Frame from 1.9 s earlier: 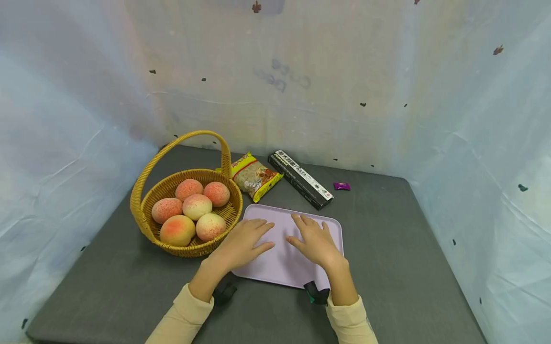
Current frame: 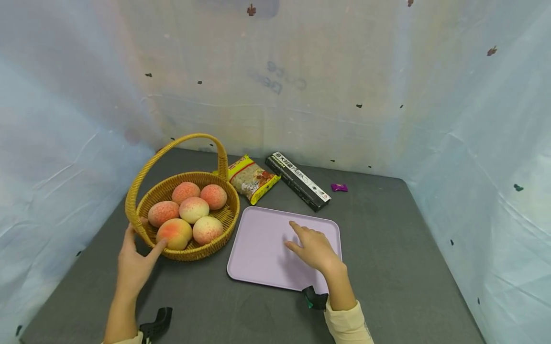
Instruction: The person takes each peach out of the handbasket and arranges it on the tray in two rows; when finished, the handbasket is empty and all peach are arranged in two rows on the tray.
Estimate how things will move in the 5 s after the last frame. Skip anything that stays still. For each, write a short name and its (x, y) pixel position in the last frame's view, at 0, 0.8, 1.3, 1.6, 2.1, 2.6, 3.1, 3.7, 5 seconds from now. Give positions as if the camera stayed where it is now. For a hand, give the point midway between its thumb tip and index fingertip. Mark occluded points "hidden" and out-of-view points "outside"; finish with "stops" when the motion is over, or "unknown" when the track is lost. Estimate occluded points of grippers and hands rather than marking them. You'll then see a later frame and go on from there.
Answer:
right hand: (284, 234) (277, 231) (267, 216) (258, 212) (241, 205) (216, 202) (188, 198) (197, 189) (203, 199)

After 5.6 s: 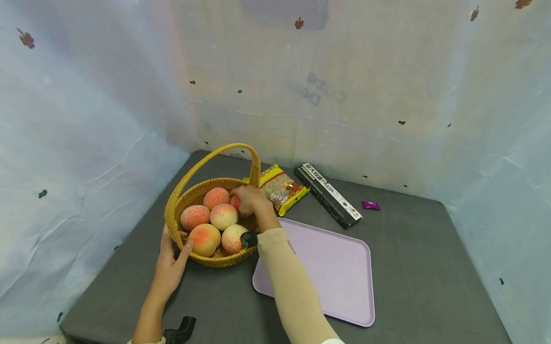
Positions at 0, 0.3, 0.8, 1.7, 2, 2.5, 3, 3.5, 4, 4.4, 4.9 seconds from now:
pink-red peach: (240, 204) (240, 203) (241, 203) (253, 199) (266, 205) (284, 216) (290, 228) (290, 231) stops
right hand: (232, 202) (231, 203) (233, 203) (245, 196) (256, 203) (275, 214) (283, 226) (282, 228) (280, 231) (279, 232) (279, 227)

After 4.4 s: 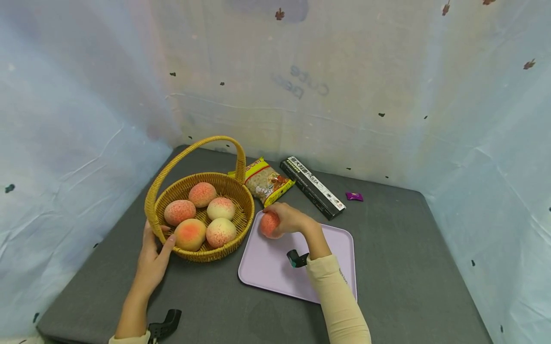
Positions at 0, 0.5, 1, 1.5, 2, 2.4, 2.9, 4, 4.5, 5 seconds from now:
pale yellow and pink peach: (221, 209) (221, 209) (221, 209) (221, 209) (221, 209) (221, 209) (215, 211) (215, 205) (229, 192) (263, 192)
right hand: (265, 225) (264, 220) (256, 210) (237, 199) (219, 186) (212, 195) (207, 199) (208, 202) (222, 189) (254, 189)

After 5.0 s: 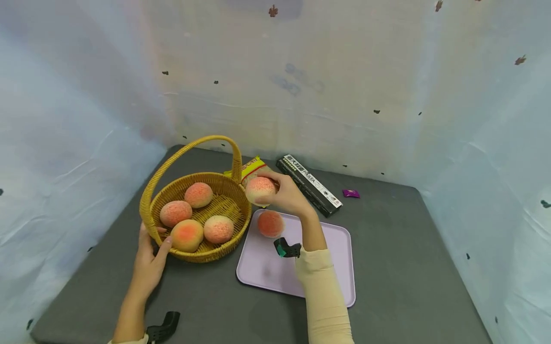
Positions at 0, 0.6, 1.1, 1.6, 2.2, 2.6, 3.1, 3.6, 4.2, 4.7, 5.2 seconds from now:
pale yellow and pink peach: (261, 191) (294, 206) (305, 222) (303, 229) (301, 231) stops
right hand: (251, 188) (285, 204) (297, 219) (296, 225) (293, 229) (294, 230) (295, 223) (292, 205) (245, 191) (209, 186) (195, 182)

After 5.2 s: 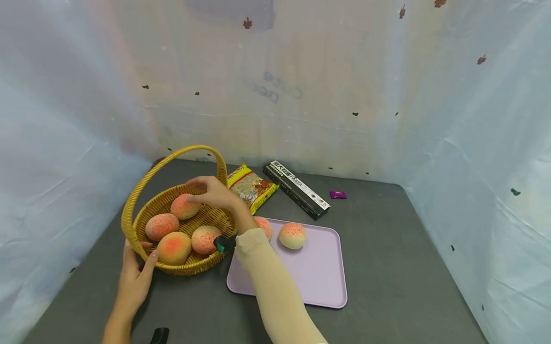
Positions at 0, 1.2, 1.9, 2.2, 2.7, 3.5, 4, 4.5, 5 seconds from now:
speckled pink peach: (185, 206) (183, 207) (184, 210) (184, 211) (191, 220) (193, 206) (211, 197) (262, 201) (307, 214)
right hand: (180, 192) (171, 200) (176, 207) (175, 208) (181, 218) (184, 203) (203, 194) (256, 199) (302, 212)

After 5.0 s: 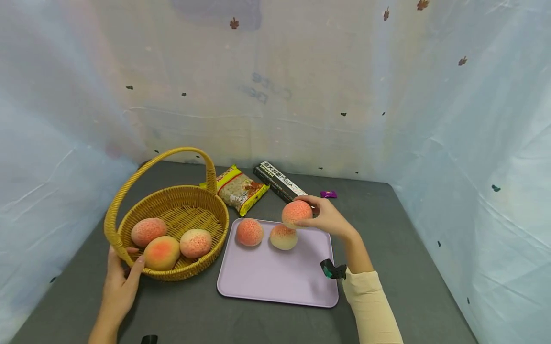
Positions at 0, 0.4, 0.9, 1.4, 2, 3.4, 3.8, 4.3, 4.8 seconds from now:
speckled pink peach: (297, 214) (314, 229) (315, 240) (314, 241) stops
right hand: (292, 212) (309, 226) (312, 237) (310, 238) (307, 237) (236, 217) (198, 234) (173, 250) (176, 245)

